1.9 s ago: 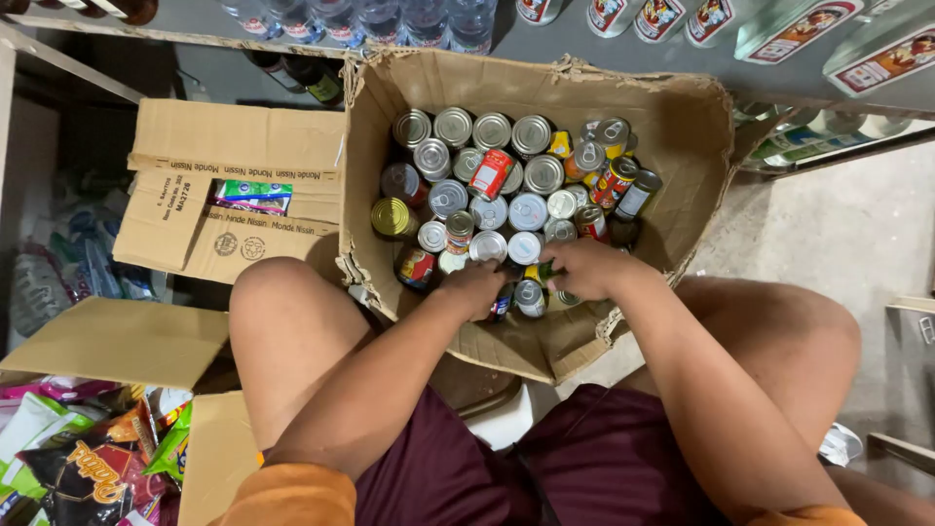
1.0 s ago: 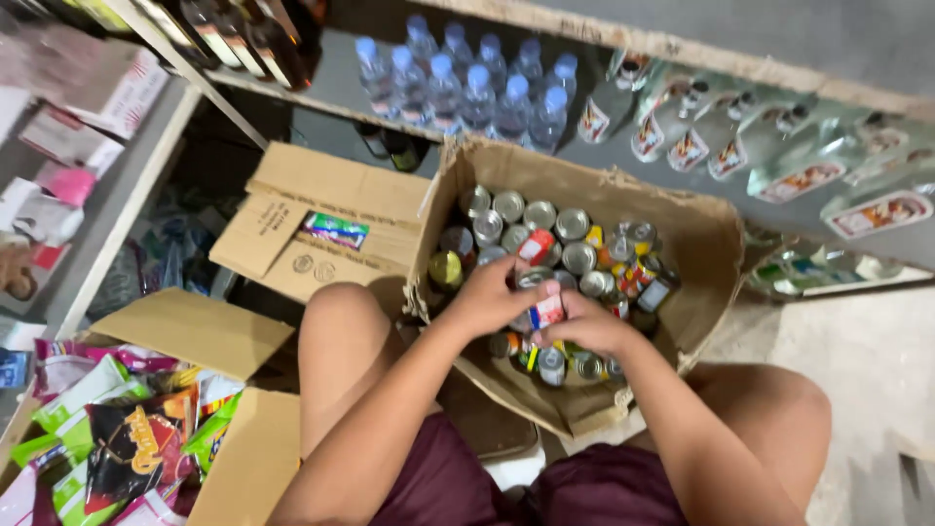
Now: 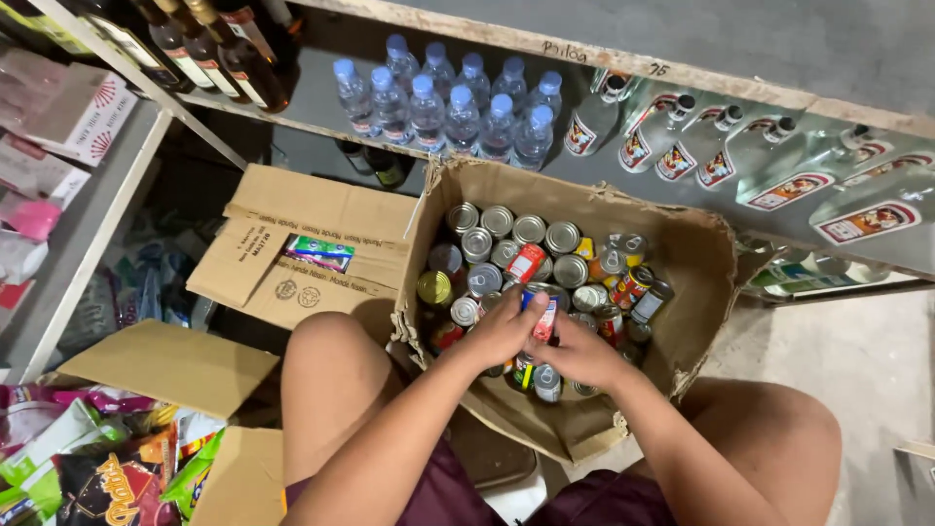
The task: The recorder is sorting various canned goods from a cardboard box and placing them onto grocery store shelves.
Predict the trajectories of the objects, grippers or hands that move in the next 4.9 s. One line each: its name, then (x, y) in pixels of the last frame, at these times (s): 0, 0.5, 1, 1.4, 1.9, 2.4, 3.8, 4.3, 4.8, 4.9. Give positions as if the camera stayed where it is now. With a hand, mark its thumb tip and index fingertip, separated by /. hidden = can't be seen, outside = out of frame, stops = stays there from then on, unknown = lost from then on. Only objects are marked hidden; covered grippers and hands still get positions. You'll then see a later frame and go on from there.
small blue, white and red can: (539, 314) (547, 311) (552, 313) (543, 361) (528, 354) (519, 356) (501, 388) stops
single yellow and blue Reno can: (434, 288) (434, 288) (434, 288) (434, 288) (434, 288) hidden (485, 280) outside (608, 18) (607, 35)
left hand: (544, 297)/(532, 292) (541, 299)/(543, 307) (549, 320)/(537, 313) (537, 362)/(531, 347) (504, 357)/(504, 335) (458, 283)/(461, 270) (508, 309)/(483, 226) (587, 3)/outside (568, 33)/outside (572, 37)/(580, 7)
right hand: (526, 346)/(524, 330) (536, 335)/(543, 316) (545, 333)/(555, 310) (534, 371)/(553, 343) (524, 359)/(544, 341) (523, 341)/(537, 327) (491, 323)/(505, 265) (601, 8)/outside (623, 56)/outside (626, 60)/(640, 2)

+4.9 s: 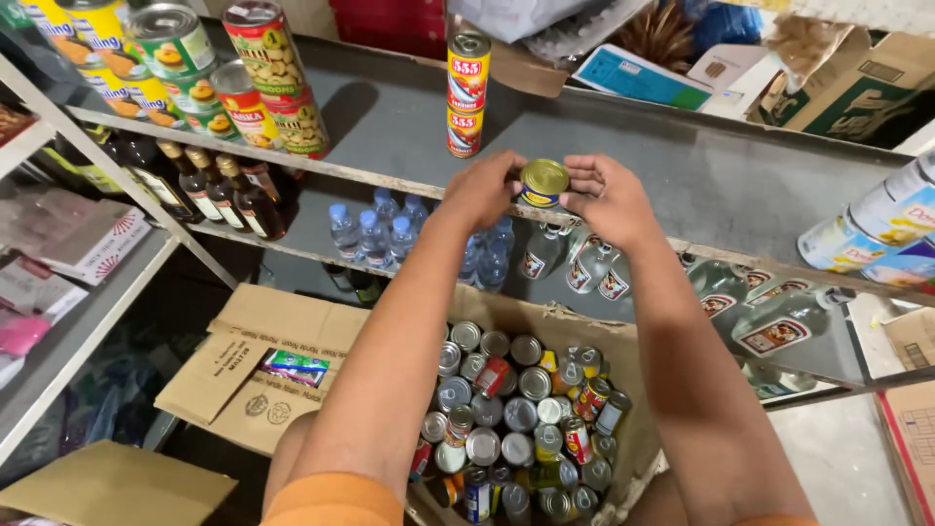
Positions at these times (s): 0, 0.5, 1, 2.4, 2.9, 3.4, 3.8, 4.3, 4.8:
stack of yellow and blue Reno cans: hidden hidden hidden hidden hidden (470, 368) (489, 386) (467, 377) (457, 370)
left hand: (520, 184)/(524, 165) (451, 331)/(464, 307) (443, 387)/(442, 374) (447, 402)/(444, 399) (442, 399)/(442, 401) (470, 383)/(473, 340) (491, 370)/(476, 352) (469, 352)/(474, 339) (460, 345)/(467, 340)
right hand: (560, 199)/(566, 162) (473, 332)/(471, 307) (425, 411)/(428, 395) (438, 415)/(441, 403) (438, 416)/(437, 404) (457, 413)/(468, 362) (489, 403)/(487, 385) (481, 387)/(462, 384) (466, 406)/(461, 381)

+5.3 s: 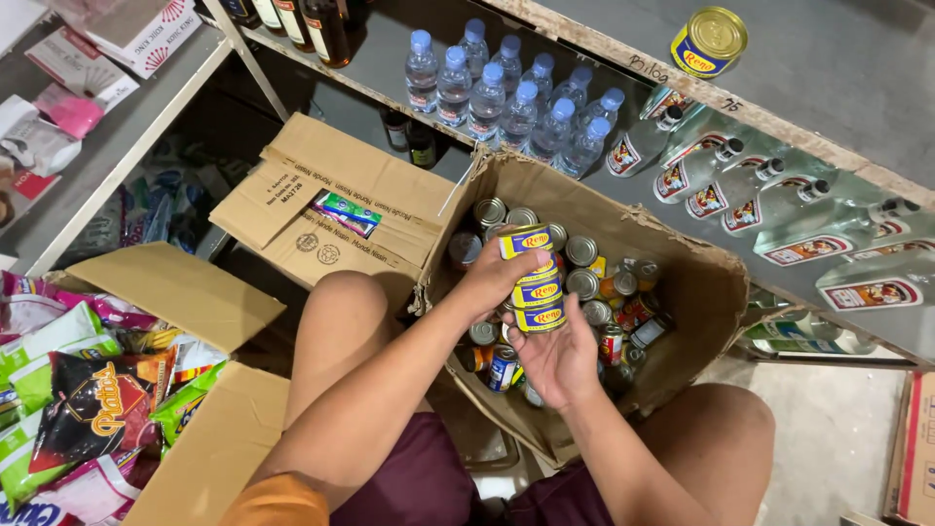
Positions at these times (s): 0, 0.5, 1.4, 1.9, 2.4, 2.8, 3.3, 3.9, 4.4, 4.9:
stack of yellow and blue Reno cans: (533, 281) (532, 279) (547, 297) (555, 298) (557, 297) (559, 299) (586, 305) (610, 304) (725, 104) outside
left hand: (544, 253)/(545, 248) (545, 255)/(541, 241) (545, 278)/(559, 253) (564, 294)/(564, 260) (570, 287)/(565, 259) (576, 287)/(568, 260) (609, 302)/(597, 259) (629, 311)/(617, 249) (719, 128)/(721, 57) (759, 6)/outside
right hand: (574, 293)/(532, 289) (563, 292)/(523, 288) (545, 303)/(548, 274) (546, 308)/(553, 273) (592, 284)/(554, 273) (587, 292)/(555, 276) (603, 301)/(583, 271) (602, 323)/(607, 270) (690, 142)/(712, 102) (732, 24)/outside

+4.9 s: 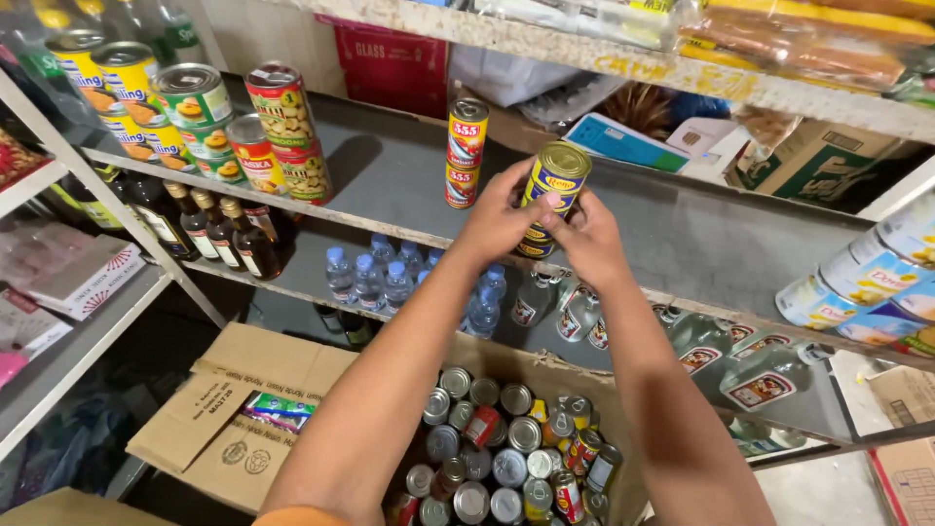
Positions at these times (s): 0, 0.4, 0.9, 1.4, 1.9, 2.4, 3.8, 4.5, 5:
single yellow and blue Reno can: (535, 245) (535, 245) (461, 228) (366, 212) (330, 207) (331, 208) hidden hidden hidden
stack of yellow and blue Reno cans: (552, 191) (546, 188) (481, 175) (398, 162) (358, 149) (359, 150) hidden hidden hidden
left hand: (556, 198)/(551, 158) (544, 194)/(542, 171) (465, 212)/(451, 187) (382, 214)/(367, 184) (351, 217)/(334, 189) (349, 223)/(332, 195) (445, 442)/(456, 418) (437, 467)/(441, 437) (406, 507)/(418, 471)
right hand: (545, 210)/(554, 177) (542, 215)/(549, 187) (476, 219)/(483, 199) (402, 200)/(408, 174) (362, 185)/(376, 161) (367, 196)/(378, 169) (530, 460)/(535, 440) (587, 449)/(561, 420) (515, 462)/(513, 450)

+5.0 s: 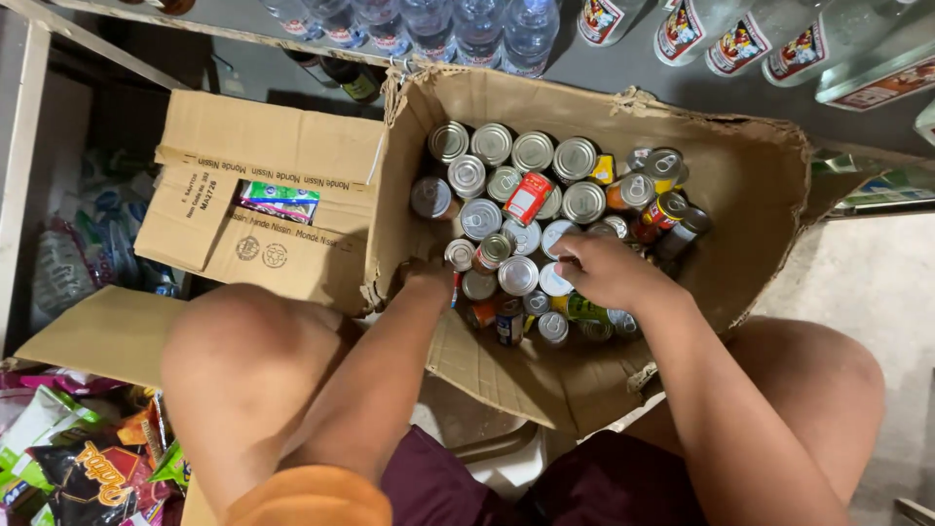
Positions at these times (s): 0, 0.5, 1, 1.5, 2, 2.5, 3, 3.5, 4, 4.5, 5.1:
red and yellow pull-tab can: (462, 300) (479, 307) (498, 315) (534, 304) (536, 299) (580, 258) (557, 247) stops
short blue and white can: (517, 276) (517, 276) (517, 276) hidden hidden hidden hidden hidden (508, 273) (535, 290) (528, 278)
left hand: (438, 304)/(447, 268) (455, 283)/(453, 280) (491, 305)/(458, 301) (516, 268)/(511, 316) (542, 270)/(538, 280) (571, 248)/(553, 247) (542, 233)/(532, 240) (524, 270)/(528, 242) (561, 307)/(530, 262) (547, 285)/(515, 270) (525, 238)/(512, 268)
right hand: (557, 271)/(553, 255) (547, 271)/(548, 253) (553, 305)/(540, 245) (540, 322)/(521, 263) (534, 319)/(526, 258) (623, 256)/(629, 237) (595, 271)/(596, 238) (582, 281)/(579, 266) (561, 267)/(574, 225) (572, 249)/(564, 236) (545, 278)/(536, 251)

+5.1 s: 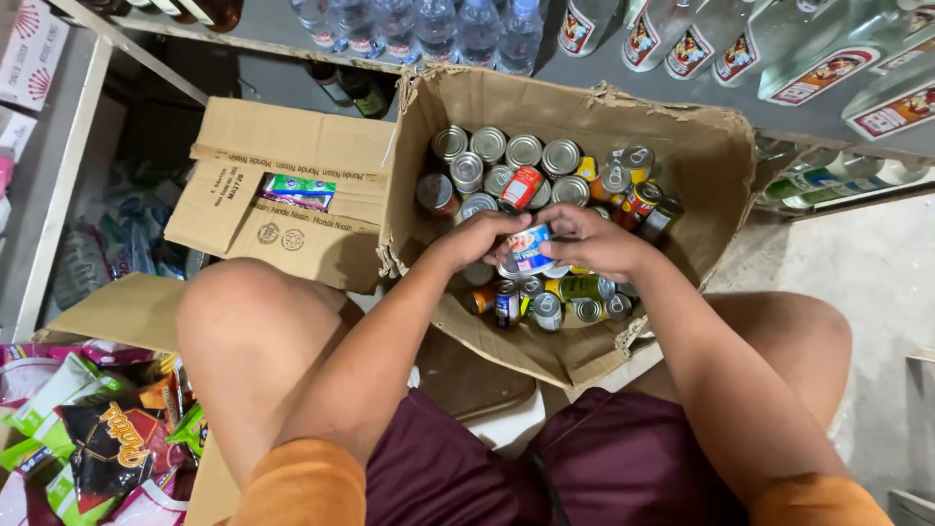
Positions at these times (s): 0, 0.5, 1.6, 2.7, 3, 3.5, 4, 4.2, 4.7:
short blue and white can: (527, 248) (529, 239) (521, 263) (522, 263) (524, 260) (534, 217) (549, 209) (544, 201) (517, 173)
short blue and white can: (555, 267) (555, 267) hidden hidden hidden (565, 261) (600, 206) (596, 199) (559, 222)
left hand: (526, 213)/(513, 242) (529, 212)/(528, 221) (526, 280)/(533, 249) (514, 293)/(522, 247) (518, 293)/(528, 237) (553, 233)/(537, 198) (558, 175)/(562, 176) (554, 172)/(546, 173) (525, 148)/(517, 149)
right hand: (543, 249)/(535, 227) (545, 229)/(535, 203) (552, 293)/(556, 285) (560, 267)/(557, 256) (565, 270)/(565, 266) (588, 267)/(592, 239) (625, 183)/(607, 173) (626, 166)/(583, 160) (558, 217)/(559, 181)

